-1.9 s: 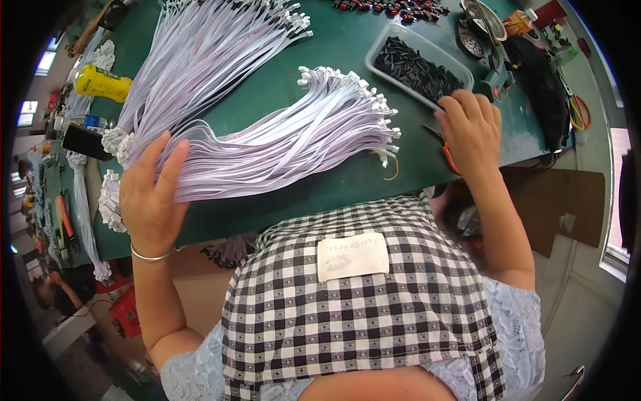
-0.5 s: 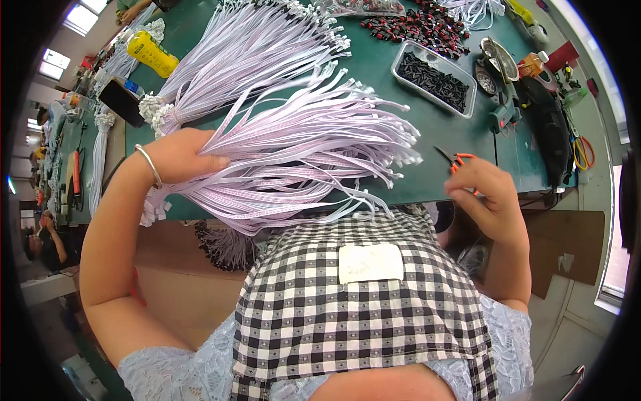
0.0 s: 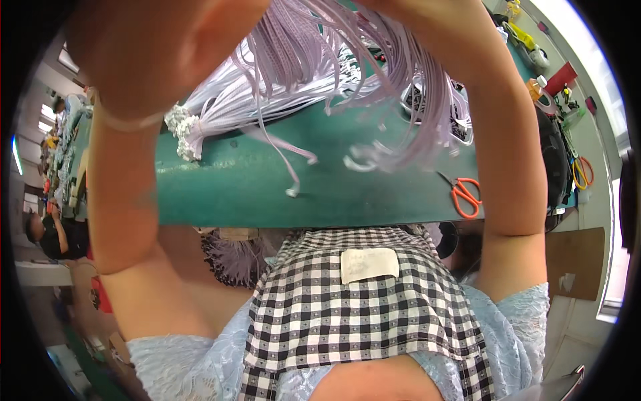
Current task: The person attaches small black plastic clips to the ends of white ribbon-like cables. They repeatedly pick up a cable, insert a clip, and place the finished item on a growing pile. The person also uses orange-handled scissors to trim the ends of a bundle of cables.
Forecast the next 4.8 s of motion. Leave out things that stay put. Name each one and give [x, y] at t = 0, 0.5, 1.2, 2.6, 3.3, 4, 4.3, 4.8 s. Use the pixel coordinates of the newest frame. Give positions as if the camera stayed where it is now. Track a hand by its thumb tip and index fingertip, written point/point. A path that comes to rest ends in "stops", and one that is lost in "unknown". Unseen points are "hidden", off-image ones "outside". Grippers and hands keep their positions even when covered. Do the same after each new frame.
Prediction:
bundle of white ribbon cables: [325, 45] [400, 62] [320, 46] [329, 232] [328, 241] [334, 270] [340, 248] [338, 234]

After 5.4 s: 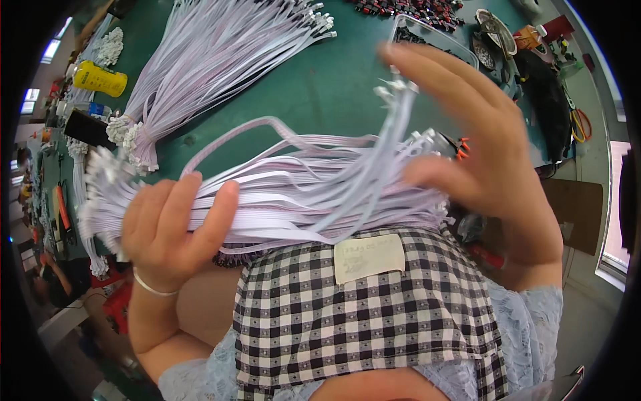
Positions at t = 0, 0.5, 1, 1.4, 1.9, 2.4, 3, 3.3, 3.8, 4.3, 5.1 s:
bundle of white ribbon cables: [280, 198] [295, 218] [324, 218] [305, 178] [328, 170] [333, 172] [339, 166] [342, 172] [326, 188] [324, 182] [319, 184]
left hand: [209, 199]/[232, 184] [180, 204]/[193, 197] [229, 225]/[210, 211] [220, 225]/[200, 176] [327, 198]/[329, 113] [330, 190]/[342, 147] [338, 183]/[328, 125] [336, 188]/[326, 128] [354, 138]/[354, 117] [350, 132]/[350, 114] [293, 171]/[286, 147]
right hand: [394, 189]/[396, 61] [411, 228]/[413, 193] [441, 189]/[416, 206] [434, 94]/[428, 92] [357, 184]/[343, 110] [379, 190]/[378, 147] [367, 164]/[358, 122] [421, 125]/[416, 101] [383, 153]/[400, 142] [397, 141]/[389, 130] [423, 120]/[427, 102]

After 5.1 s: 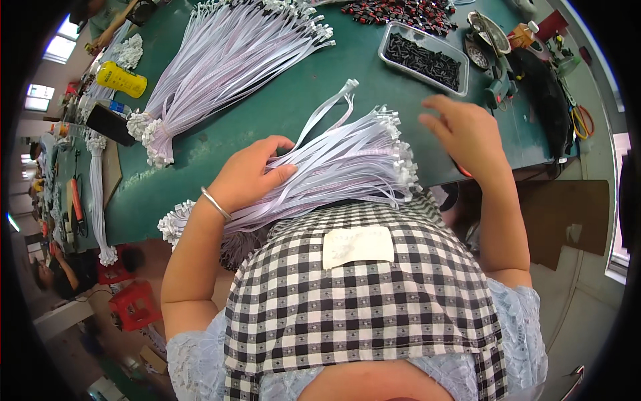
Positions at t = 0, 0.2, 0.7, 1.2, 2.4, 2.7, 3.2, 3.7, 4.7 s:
bundle of white ribbon cables: [311, 178] [340, 225] stops
white ribbon cable: hidden hidden [331, 187] [351, 181] [343, 199] [342, 197] [346, 198] [345, 199] [363, 188]
left hand: [293, 168]/[287, 147] [297, 135]/[292, 111] [348, 162]/[354, 157] [367, 173]/[366, 167] [374, 176]/[373, 173] [375, 174]/[375, 171] [376, 178]/[377, 177] [376, 182]/[378, 178] [368, 196]/[381, 174]
right hand: [417, 117]/[422, 101] [355, 163]/[350, 129] [398, 171]/[394, 152] [381, 178]/[386, 170] [449, 130]/[449, 122] [423, 153]/[422, 145] [400, 181]/[401, 182] [399, 184]/[398, 186] [405, 188]/[415, 182]

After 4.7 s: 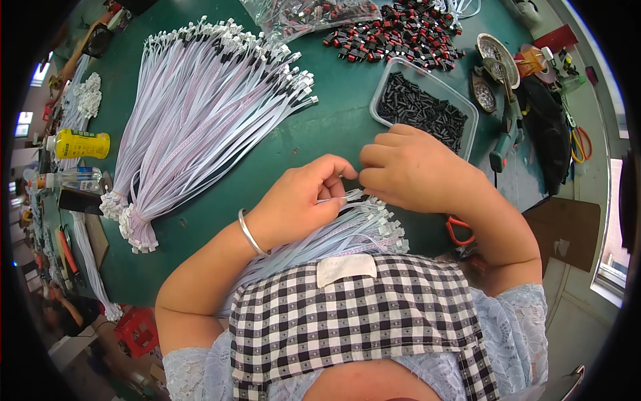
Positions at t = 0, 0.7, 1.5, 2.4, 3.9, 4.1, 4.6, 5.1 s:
clear plastic tray of black clips: [424, 108] [424, 108] [415, 93] stops
white ribbon cable: [330, 200] [295, 200] [283, 141] [245, 202] stops
left hand: [337, 204]/[347, 179] [318, 173]/[322, 139] [314, 174]/[313, 164] [334, 184]/[332, 180] [329, 179]/[327, 178] unknown
right hand: [373, 192]/[382, 184] [339, 172]/[348, 167] [428, 109]/[430, 103] [365, 171]/[359, 163] [348, 167]/[348, 161] stops

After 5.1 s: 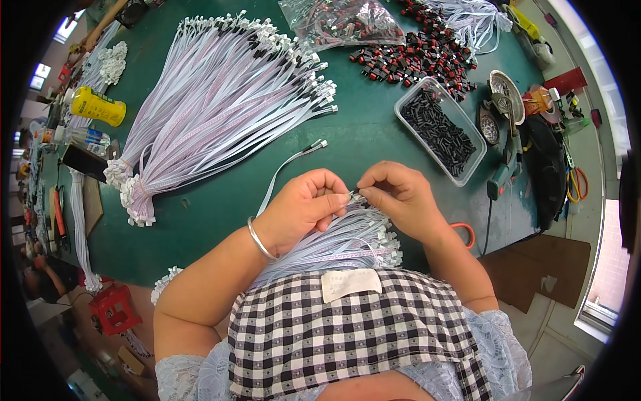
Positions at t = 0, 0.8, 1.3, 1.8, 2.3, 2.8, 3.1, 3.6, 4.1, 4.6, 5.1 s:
clear plastic tray of black clips: [441, 130] [441, 130] [441, 130] [441, 130] [441, 130] [441, 130] [441, 130] [441, 130] [457, 109] [444, 128] [430, 129]
white ribbon cable: [312, 231] [315, 230] [317, 215] [318, 145] [319, 144] [304, 161] stops
left hand: [345, 197]/[345, 197] [348, 201]/[348, 196] [333, 204]/[337, 172] [314, 146]/[315, 135] [320, 180]/[321, 164] [334, 197]/[334, 190] [344, 197]/[341, 193] [348, 203]/[347, 202] [343, 185]/[342, 184] [344, 181]/[344, 181] [350, 190]/[350, 187]
right hand: [364, 192]/[363, 185] [364, 196]/[364, 190] [359, 197]/[356, 191] [344, 190]/[345, 165] [367, 220]/[367, 210] [367, 217]/[366, 207] [358, 207]/[363, 184] [368, 198]/[362, 200] [433, 125]/[437, 113] [430, 162]/[432, 160] [421, 123]/[422, 117]

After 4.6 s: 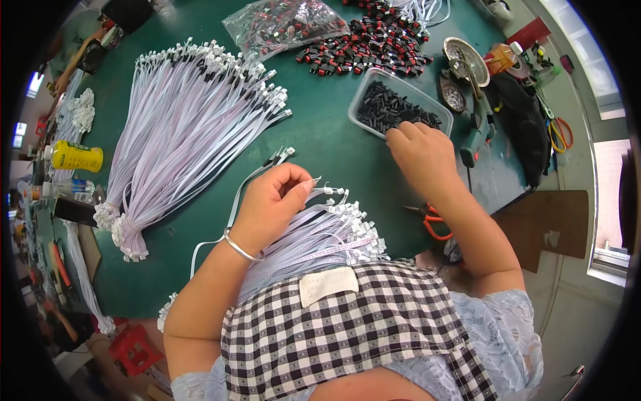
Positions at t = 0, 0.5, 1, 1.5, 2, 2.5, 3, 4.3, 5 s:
clear plastic tray of black clips: [400, 110] [389, 114] [385, 118] stops
white ribbon cable: [309, 194] [312, 200] [317, 201] [308, 194] [313, 197] [314, 196] [314, 196] [287, 202] [291, 169]
left hand: [309, 185]/[309, 185] [315, 193]/[316, 190] [322, 199]/[324, 195] [315, 187]/[316, 185] [313, 190]/[320, 191] [315, 192]/[319, 193] [316, 191]/[319, 191] [291, 181]/[285, 161] [318, 194]/[317, 178]
right hand: [396, 147]/[398, 145] [380, 110]/[381, 104] [352, 180]/[351, 171] [325, 184]/[318, 174] [337, 185]/[324, 178] [335, 182]/[328, 172] [331, 183]/[324, 176] [317, 171]/[312, 161] [323, 190]/[321, 183]

